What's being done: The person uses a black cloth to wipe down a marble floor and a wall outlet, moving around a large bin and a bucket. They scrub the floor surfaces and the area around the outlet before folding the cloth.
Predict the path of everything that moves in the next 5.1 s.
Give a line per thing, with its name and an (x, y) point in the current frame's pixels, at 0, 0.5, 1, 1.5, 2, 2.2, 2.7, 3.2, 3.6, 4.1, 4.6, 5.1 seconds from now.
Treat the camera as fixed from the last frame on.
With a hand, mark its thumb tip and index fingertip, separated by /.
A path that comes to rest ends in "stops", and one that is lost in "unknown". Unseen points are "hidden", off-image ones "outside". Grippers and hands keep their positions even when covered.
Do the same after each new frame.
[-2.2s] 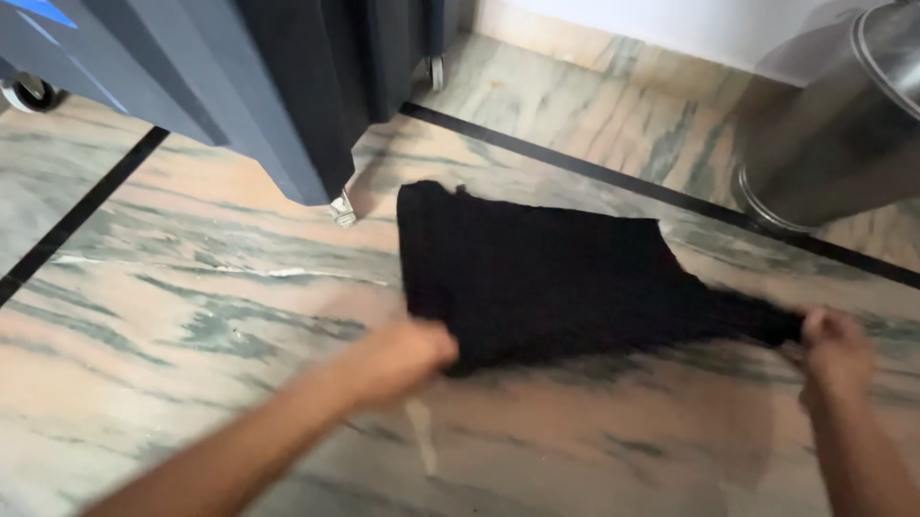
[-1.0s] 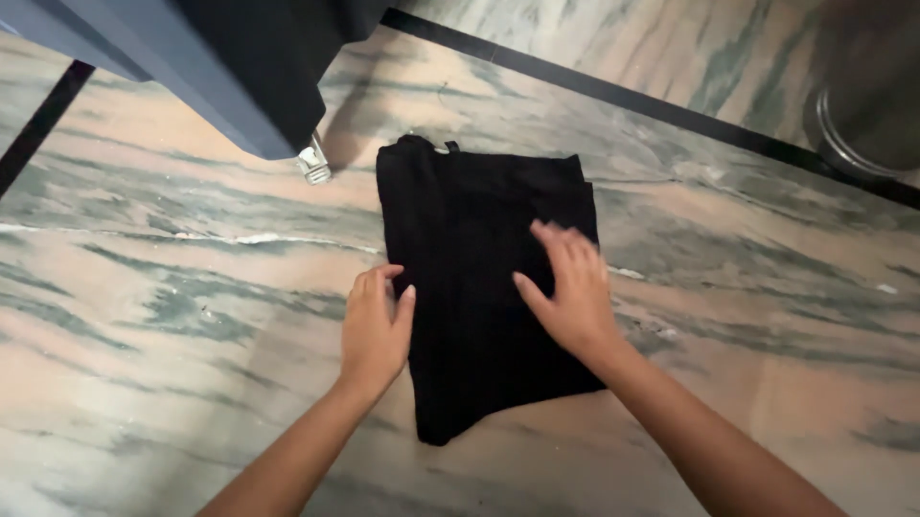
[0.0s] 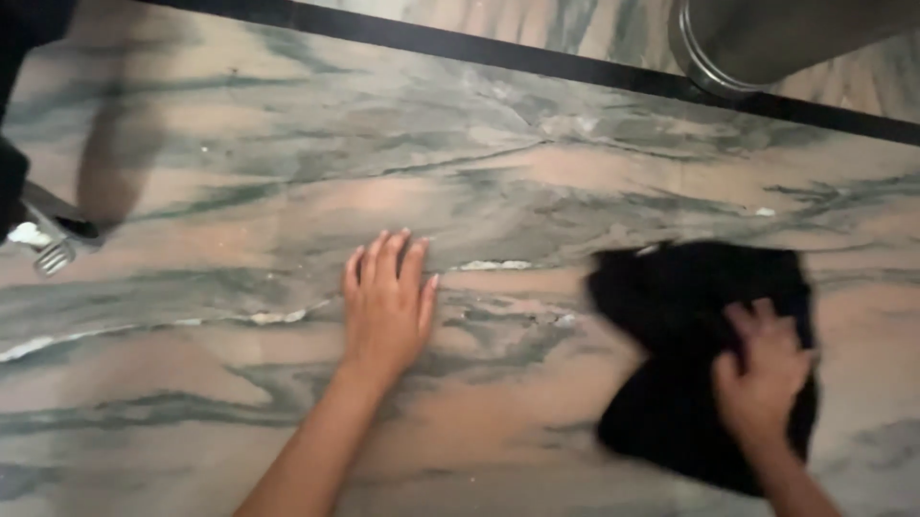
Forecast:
black cloth: (712, 359) (672, 185) (516, 257) (682, 314) (600, 97) (599, 33) (608, 13) outside outside outside outside outside
left hand: (430, 282)/(417, 239) (444, 280)/(430, 234) (434, 275)/(421, 232) (454, 176)/(441, 127) (451, 170)/(432, 114) (448, 162)/(429, 111) (449, 96)/(427, 45) (445, 100)/(422, 52) (446, 95)/(421, 49) (441, 131)/(423, 81) (439, 95)/(419, 55) (439, 93)/(417, 53)
right hand: (718, 350)/(732, 302) (627, 157)/(673, 125) (497, 288)/(494, 226) (655, 300)/(683, 258) (560, 63)/(596, 8) outside outside outside outside outside outside (553, 28)/outside

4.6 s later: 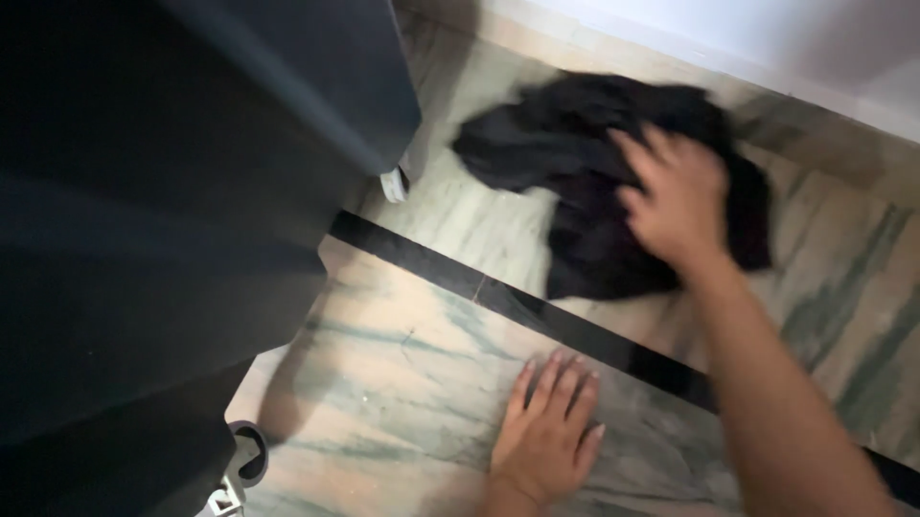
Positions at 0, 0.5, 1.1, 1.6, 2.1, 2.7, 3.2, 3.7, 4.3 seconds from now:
black cloth: (632, 180) (797, 313) (549, 188) (552, 208) (412, 330) (350, 313) (406, 311) (744, 277) outside
right hand: (622, 198)/(621, 135) (758, 329)/(808, 292) (485, 194)/(499, 135) (487, 214)/(489, 168) (349, 366)/(327, 329) (256, 386)/(247, 358) (408, 339)/(363, 318) (726, 289)/(749, 236) (608, 516)/(668, 491)

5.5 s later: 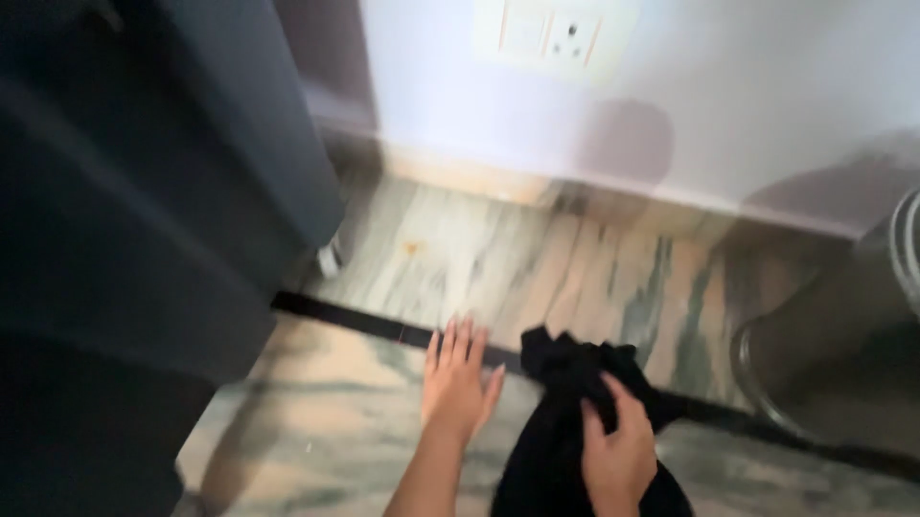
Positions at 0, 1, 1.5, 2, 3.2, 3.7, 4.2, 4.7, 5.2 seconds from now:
black cloth: (586, 428) (552, 53) (522, 73) (494, 92) (617, 403) (571, 292) (575, 293) (593, 361) (650, 112)
left hand: (498, 371)/(478, 328) (497, 373)/(477, 329) (500, 372)/(481, 331) (501, 372)/(481, 329) (498, 372)/(479, 329) (499, 371)/(479, 327) (500, 371)/(480, 328) (501, 361)/(484, 320) (528, 96)/(522, 81)
right hand: (586, 403)/(606, 374) (474, 28)/outside unknown

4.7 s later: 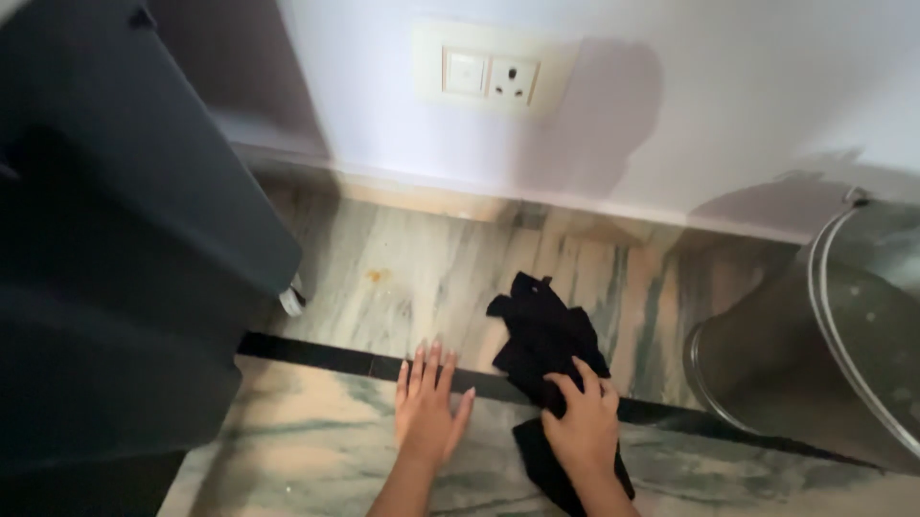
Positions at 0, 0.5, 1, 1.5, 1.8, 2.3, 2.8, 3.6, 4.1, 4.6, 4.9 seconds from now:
black cloth: (558, 381) (583, 174) (506, 57) (461, 68) (511, 119) (563, 316) (531, 395) (542, 292) (610, 483) (401, 414) (629, 482)
left hand: (470, 390)/(451, 350) (467, 152)/(461, 132) (432, 64)/(424, 37) (393, 117)/(377, 45) (450, 175)/(431, 133) (504, 318)/(499, 279) outside/(388, 468) outside/(386, 479) outside/(391, 478) outside/(381, 480) outside/(384, 483)
right hand: (550, 404)/(551, 365) (610, 195)/(628, 139) (478, 105)/(483, 28) (409, 115)/(405, 94) (465, 159)/(468, 152) (571, 325)/(568, 286) (494, 438)/(507, 389) (547, 310)/(545, 275) (570, 504)/(592, 467) (413, 451)/(391, 421) outside/(635, 485)

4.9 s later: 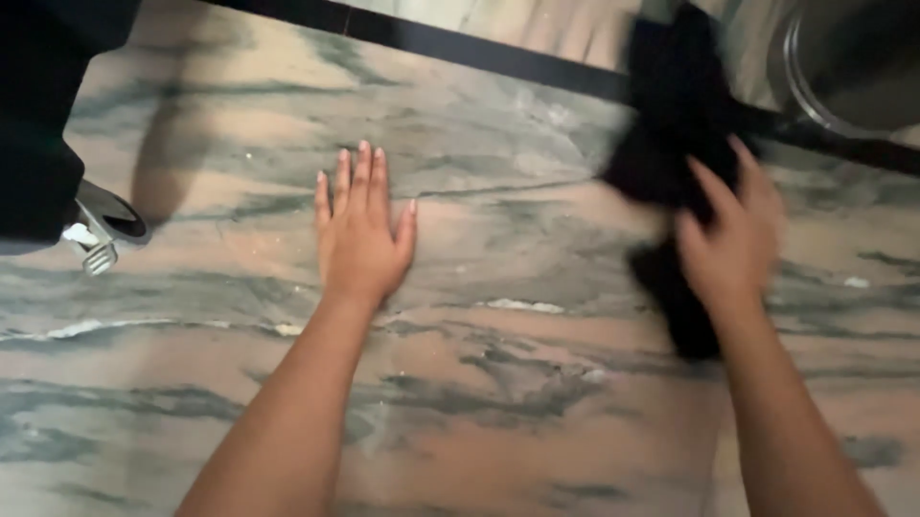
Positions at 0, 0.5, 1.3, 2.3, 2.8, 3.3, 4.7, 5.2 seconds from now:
black cloth: (678, 172) (612, 259) (305, 246) (179, 369) outside (448, 336) outside outside
left hand: (412, 208)/(377, 152) (410, 207)/(380, 158) outside/(102, 455) outside outside outside outside outside
right hand: (678, 223)/(686, 175) (555, 262)/(576, 221) (355, 291)/(310, 264) (197, 420)/(144, 377) outside (467, 383)/(452, 332) outside outside

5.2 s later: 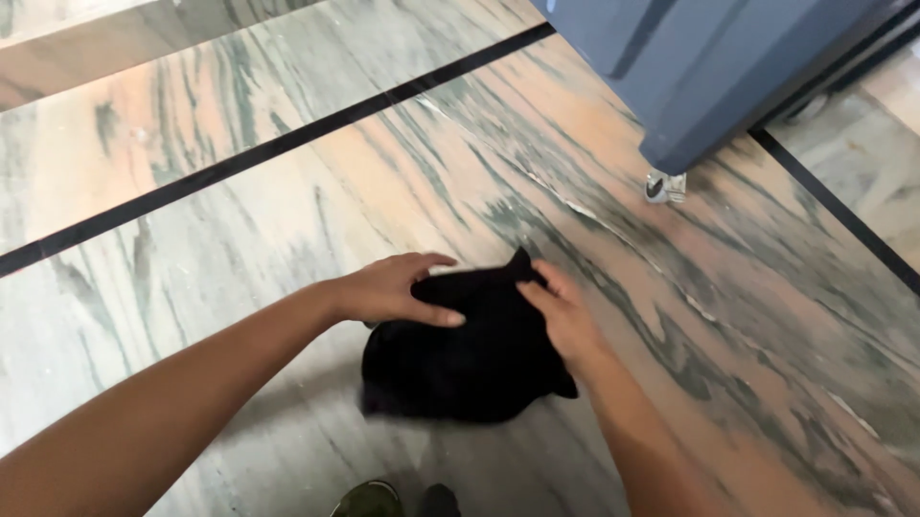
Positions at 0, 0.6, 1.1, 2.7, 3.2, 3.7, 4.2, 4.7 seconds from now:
black cloth: (467, 348) (577, 152) (504, 257) (564, 106) (519, 30) (554, 72) (592, 117) (475, 129)
left hand: (456, 317)/(450, 273) (469, 186)/(459, 153) (408, 330)/(420, 303) (396, 138)/(372, 108) stops
right hand: (523, 283)/(520, 269) (679, 112)/(679, 90) (564, 268)/(588, 241) (548, 90)/(583, 70) (485, 4)/outside unknown

